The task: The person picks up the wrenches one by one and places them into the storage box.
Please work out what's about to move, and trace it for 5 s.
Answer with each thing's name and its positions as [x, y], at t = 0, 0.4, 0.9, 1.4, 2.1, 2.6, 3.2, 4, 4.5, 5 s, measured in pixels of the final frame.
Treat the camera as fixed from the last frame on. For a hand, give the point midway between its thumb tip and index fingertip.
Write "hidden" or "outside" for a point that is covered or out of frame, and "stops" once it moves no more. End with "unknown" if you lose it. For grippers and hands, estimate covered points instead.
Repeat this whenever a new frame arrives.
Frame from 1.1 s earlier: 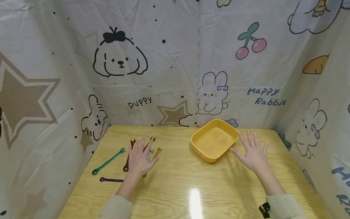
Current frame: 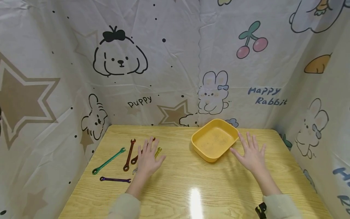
left hand: [163, 146] [170, 146] [178, 148] [184, 149] [193, 146] [197, 146] [198, 147] [196, 148] [194, 149] [191, 149]
right hand: [233, 140] [234, 140] [233, 143] [229, 143] [228, 145] [228, 144] [229, 144] [228, 145] [226, 147] [223, 150]

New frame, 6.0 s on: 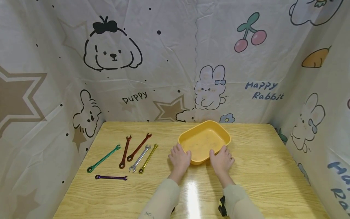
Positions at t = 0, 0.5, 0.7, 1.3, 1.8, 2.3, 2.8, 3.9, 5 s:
yellow plastic storage box: [205, 142] [203, 144] [202, 145] [201, 147] [201, 148] [201, 150] [201, 152] [199, 155] [196, 159]
left hand: [183, 147] [181, 150] [180, 151] [178, 152] [178, 152] [176, 152] [176, 151] [174, 151] [170, 153]
right hand: [215, 149] [213, 151] [211, 153] [214, 154] [225, 143] [225, 142] [224, 144] [222, 146] [220, 154]

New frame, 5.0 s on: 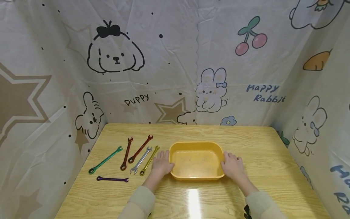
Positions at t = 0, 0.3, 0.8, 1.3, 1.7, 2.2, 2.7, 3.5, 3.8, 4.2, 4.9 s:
left hand: [171, 155] [170, 156] [169, 157] [169, 156] [169, 157] [169, 156] [168, 154] [157, 153] stops

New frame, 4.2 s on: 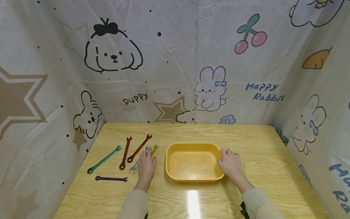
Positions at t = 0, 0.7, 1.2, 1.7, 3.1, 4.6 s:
gold wrench: [149, 160] [149, 160] [149, 160] [149, 160] [150, 160] [155, 153]
left hand: [154, 151] [154, 152] [154, 152] [154, 152] [154, 152] [159, 144]

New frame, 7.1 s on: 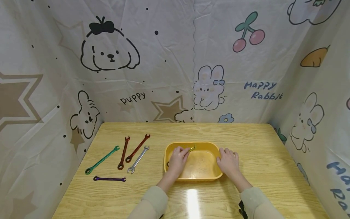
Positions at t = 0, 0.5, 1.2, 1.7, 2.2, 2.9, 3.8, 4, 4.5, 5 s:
gold wrench: [181, 156] [185, 158] [188, 161] [188, 161] [188, 162] stops
left hand: [189, 150] [192, 153] [195, 157] stops

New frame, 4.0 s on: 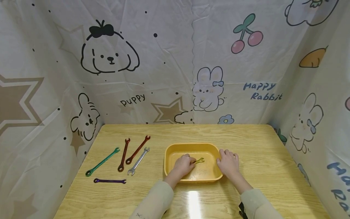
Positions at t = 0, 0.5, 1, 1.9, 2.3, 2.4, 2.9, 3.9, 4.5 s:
left hand: [195, 161] [196, 162] [193, 160] [180, 153] [173, 150] [171, 150] [165, 150] [155, 151] [149, 152]

